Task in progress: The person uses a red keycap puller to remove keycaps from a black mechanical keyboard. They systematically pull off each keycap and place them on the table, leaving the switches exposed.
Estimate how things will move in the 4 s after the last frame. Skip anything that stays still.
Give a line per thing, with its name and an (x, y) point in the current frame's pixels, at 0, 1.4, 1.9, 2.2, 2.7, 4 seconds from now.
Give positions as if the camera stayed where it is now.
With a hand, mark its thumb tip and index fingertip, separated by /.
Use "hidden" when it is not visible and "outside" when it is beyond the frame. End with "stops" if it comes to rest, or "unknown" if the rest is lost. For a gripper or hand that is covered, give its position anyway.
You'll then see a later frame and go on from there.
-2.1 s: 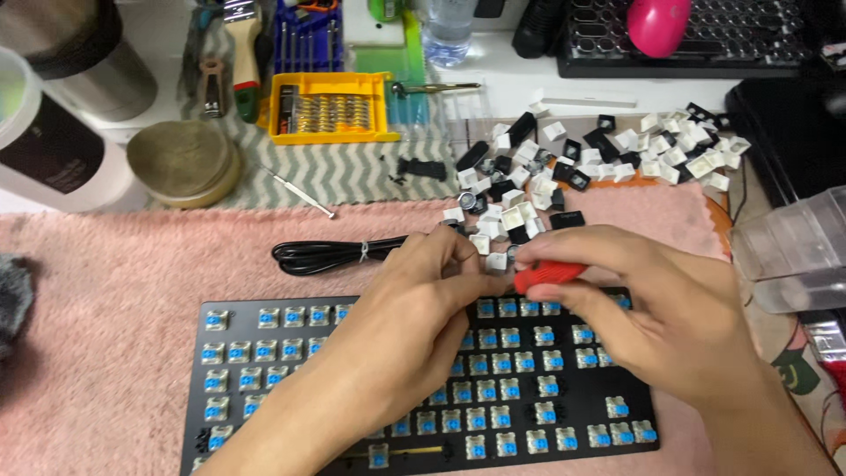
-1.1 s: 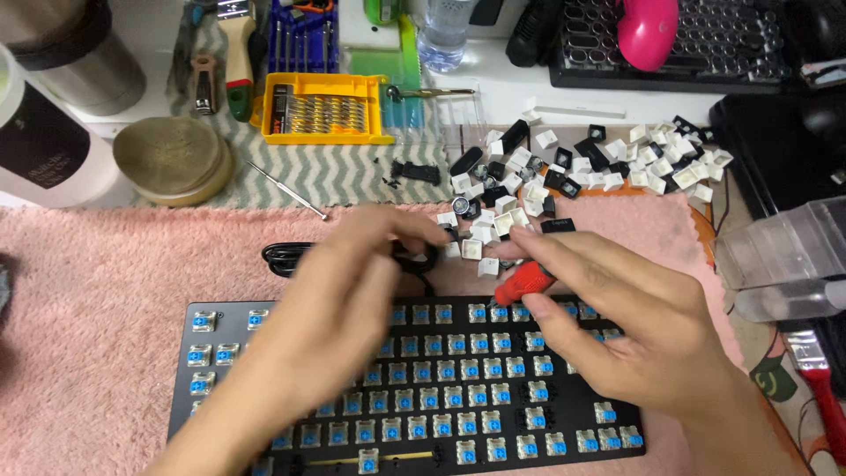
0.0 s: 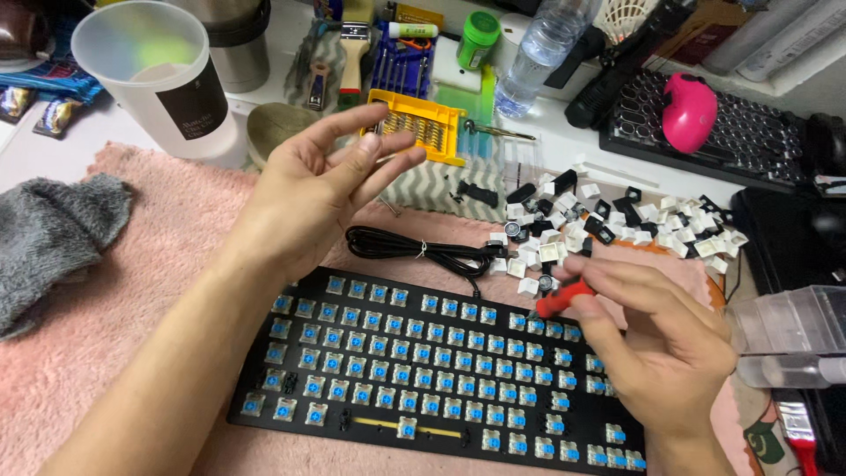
red-handled screwdriver tool: (562, 299) (574, 301) (568, 305) (569, 304) (572, 304) (543, 286)
left hand: (374, 145)/(387, 116) (455, 246)/(451, 237) (454, 260)/(472, 245) (460, 269)/(472, 257) (465, 277)/(465, 271) (489, 319)/(507, 301)
right hand: (578, 292)/(589, 273) (585, 302)/(593, 287) (583, 311)/(596, 301) (574, 307)/(597, 299) (577, 317)/(600, 300) (538, 307)/(571, 258)

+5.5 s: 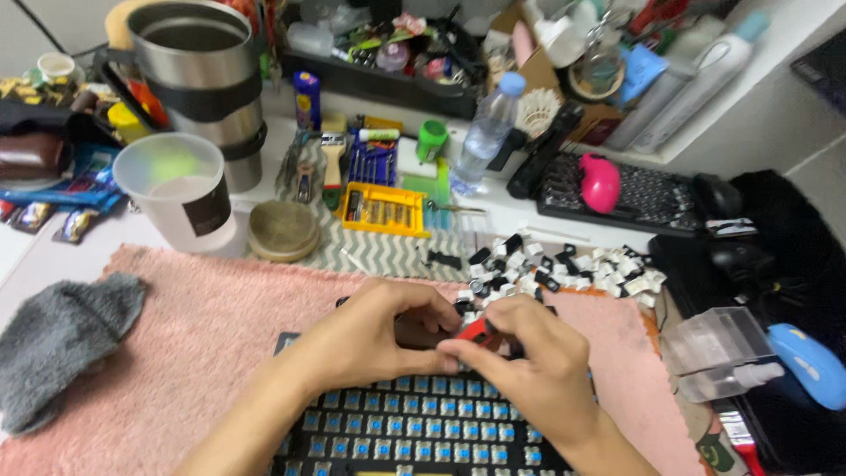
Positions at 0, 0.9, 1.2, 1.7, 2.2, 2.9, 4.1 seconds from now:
red-handled screwdriver tool: (475, 332) (467, 349) (464, 355) (461, 346) (458, 337) (450, 349) (449, 349)
left hand: (456, 365)/(459, 336) (461, 376)/(463, 324) (457, 367)/(467, 309) (451, 371)/(466, 308) (446, 359)/(468, 296) (402, 355)/(420, 349) (398, 353)/(421, 354)
right hand: (445, 352)/(490, 329) (434, 353)/(494, 345) (505, 358)/(464, 339) (424, 353)/(478, 340) (460, 352)/(499, 340) (462, 355)/(468, 349) (437, 364)/(476, 357)

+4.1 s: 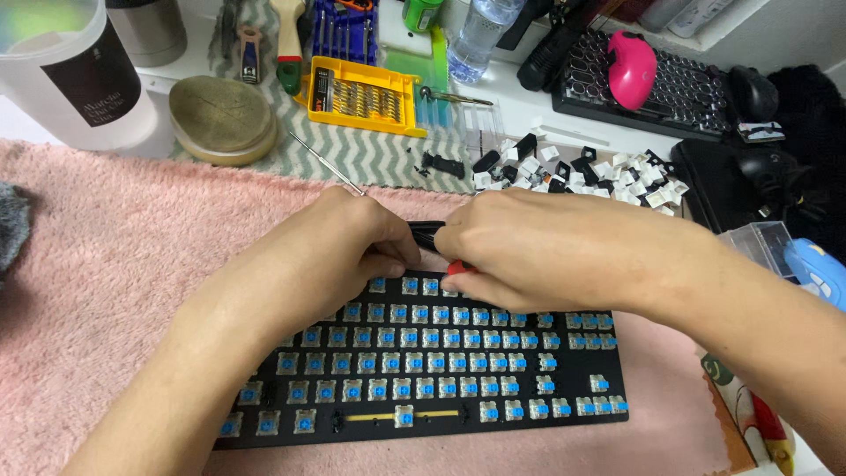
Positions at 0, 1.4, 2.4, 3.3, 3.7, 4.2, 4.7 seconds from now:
red-handled screwdriver tool: (459, 268) (458, 271) (451, 172) (417, 251) (418, 241) (425, 228) (407, 265)
left hand: (396, 274)/(423, 274) (399, 274)/(426, 275) (300, 258)/(324, 258) stops
right hand: (445, 286)/(491, 277) (451, 286)/(512, 284) (442, 181)/(415, 168) (370, 279)/(387, 285) (374, 276)/(394, 287) (398, 254)/(387, 233) (384, 283)/(374, 265)

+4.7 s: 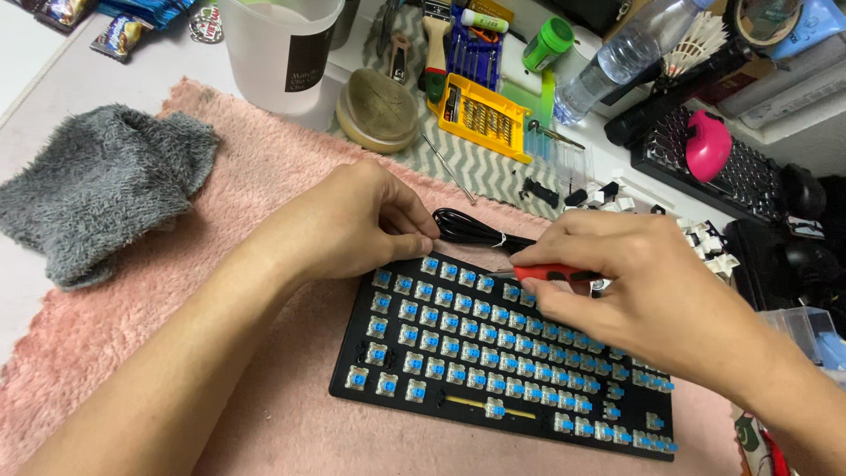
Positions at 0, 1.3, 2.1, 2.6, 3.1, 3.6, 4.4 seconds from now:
red-handled screwdriver tool: (546, 272) (536, 263) (519, 266) (520, 247) (504, 268) (508, 266) (515, 263)
left hand: (430, 249)/(437, 249) (425, 248)/(453, 257) (418, 256)/(482, 273) (422, 240)/(453, 256) (406, 216)/(433, 240) stops
right hand: (523, 284)/(509, 267) (507, 276)/(500, 268) (501, 283)/(487, 270) (495, 265)/(476, 226) (491, 271)/(461, 196) (473, 267)/(519, 266) (525, 264)/(498, 252)

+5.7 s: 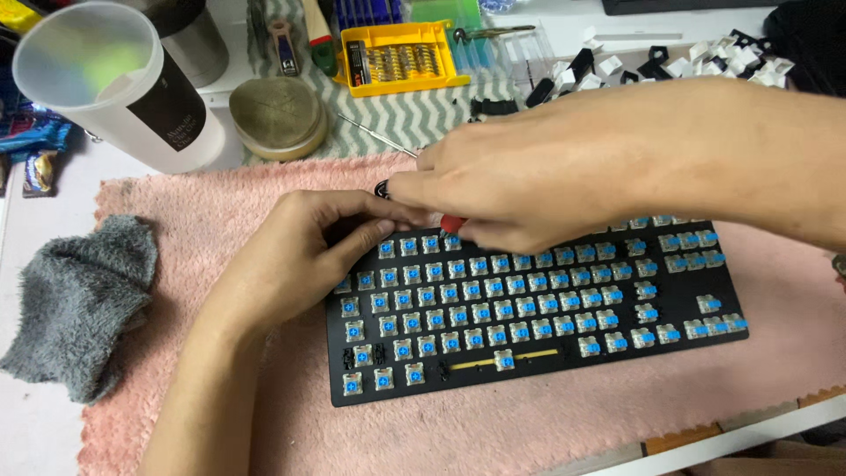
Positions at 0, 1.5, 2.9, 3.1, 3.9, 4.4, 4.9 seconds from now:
red-handled screwdriver tool: (452, 223) hidden (498, 115) (495, 117) (492, 124) (482, 140) (502, 128)
left hand: (395, 230)/(423, 220) (391, 226)/(422, 222) (353, 185)/(378, 171) (354, 177)/(378, 164) stops
right hand: (465, 229)/(452, 217) (424, 244)/(474, 219) (475, 130)/(455, 121) (482, 132)/(465, 127) (491, 143)/(495, 138) (499, 135)/(496, 139) (489, 146)/(480, 130)

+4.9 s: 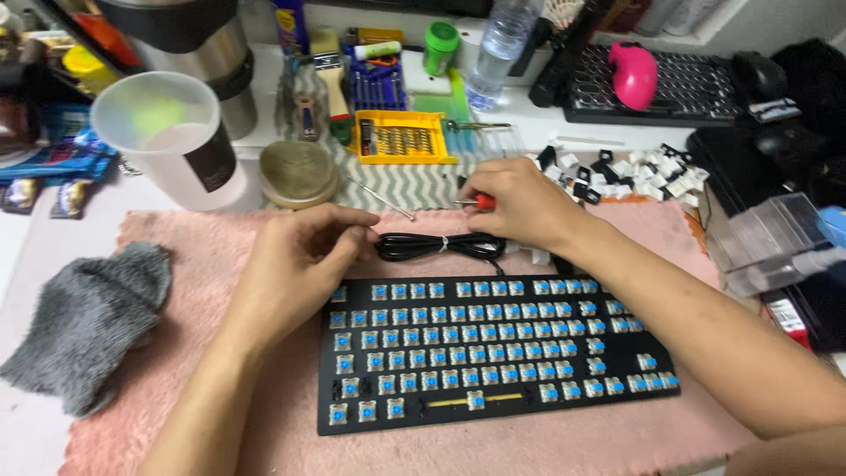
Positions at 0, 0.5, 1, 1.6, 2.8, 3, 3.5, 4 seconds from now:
red-handled screwdriver tool: (484, 202) (454, 209) (482, 157) (474, 174) (595, 305) (608, 336) (560, 293) (543, 284)
left hand: (363, 232)/(382, 221) (339, 192)/(392, 209) (317, 192)/(354, 199) (359, 230)/(364, 207) (463, 316)/(461, 308) (472, 334)/(468, 331) (467, 330)/(474, 318) (463, 319)/(471, 304)
right hand: (472, 216)/(466, 203) (420, 233)/(408, 223) (446, 167)/(442, 154) (446, 184)/(443, 175) (574, 325)/(545, 281) (566, 346)/(556, 333) (534, 318)/(525, 297) (527, 307)/(491, 249)

